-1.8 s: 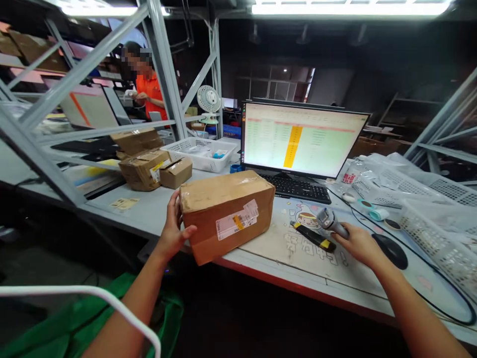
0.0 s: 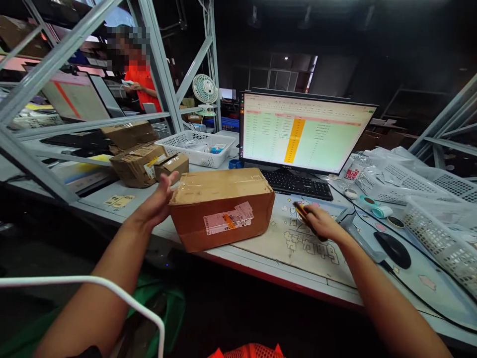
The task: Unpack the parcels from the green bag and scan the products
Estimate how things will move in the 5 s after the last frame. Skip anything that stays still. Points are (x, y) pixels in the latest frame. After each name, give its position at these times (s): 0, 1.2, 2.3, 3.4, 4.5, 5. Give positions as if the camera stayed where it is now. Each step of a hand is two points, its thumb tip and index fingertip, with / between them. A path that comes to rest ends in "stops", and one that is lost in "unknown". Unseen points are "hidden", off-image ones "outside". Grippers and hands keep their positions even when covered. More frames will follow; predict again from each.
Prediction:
black and yellow utility knife: (309, 220) (312, 218) (291, 214) (235, 174) (308, 224) (318, 241)
left hand: (174, 178)/(187, 176) (191, 185)/(194, 181) (205, 176)/(194, 172) (226, 217)/(218, 201) (215, 189)/(222, 173) (224, 183)/(228, 180)
right hand: (305, 214)/(298, 213) (283, 199)/(294, 213) (272, 197)/(275, 203) (238, 178)/(239, 172) (309, 228)/(305, 221) (232, 203)/(234, 205)

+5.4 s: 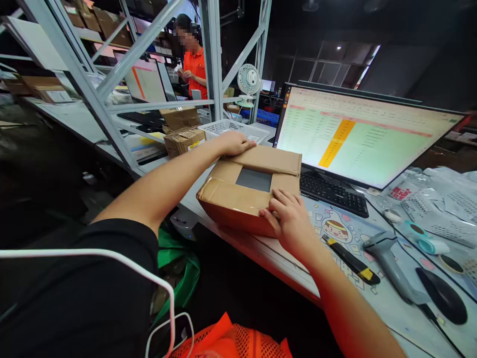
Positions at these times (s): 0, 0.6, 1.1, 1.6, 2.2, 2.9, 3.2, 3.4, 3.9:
large cardboard box: (252, 191) (247, 193) (249, 199) (244, 191) (246, 189) (246, 195) (251, 196) (252, 199) (253, 201)
left hand: (255, 144)/(246, 150) (255, 152)/(245, 159) (254, 146)/(255, 145) (186, 141)/(195, 161) (193, 162)/(226, 174) (150, 210)/(201, 162) (232, 163)/(236, 151) (229, 169)/(235, 165) (209, 175)/(223, 174)
right hand: (260, 211)/(266, 217) (273, 226)/(259, 196) (283, 213)/(273, 208) (317, 181)/(312, 184) (290, 169)/(285, 175) (293, 200)/(277, 196) (311, 187)/(304, 165) (293, 194)/(286, 183) (291, 219)/(291, 186)

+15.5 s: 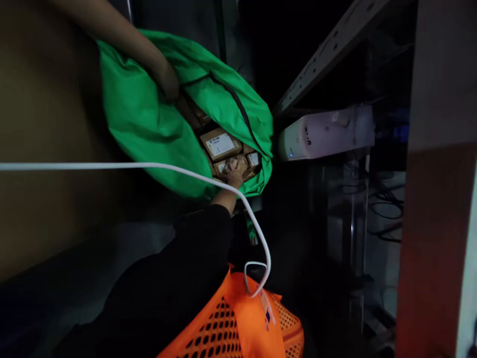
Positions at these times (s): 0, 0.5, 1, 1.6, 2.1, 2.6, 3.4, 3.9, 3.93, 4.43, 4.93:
small taped cardboard parcel: (236, 171) (253, 170) outside outside outside outside outside outside outside outside outside

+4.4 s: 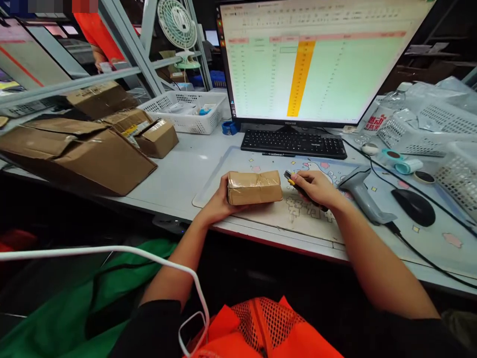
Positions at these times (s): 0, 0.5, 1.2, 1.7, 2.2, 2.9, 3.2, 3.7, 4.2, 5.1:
black and yellow utility knife: (304, 190) (304, 195) (322, 201) (314, 218) (296, 260) (285, 195) (292, 217) (272, 195) (310, 201) (338, 203)
small taped cardboard parcel: (254, 188) (255, 191) (252, 183) (248, 182) (244, 180) (259, 192) (260, 195) (246, 193) (241, 194) (255, 196)
right hand: (289, 175)/(298, 188) (286, 181)/(299, 196) (303, 193)/(306, 187) unknown

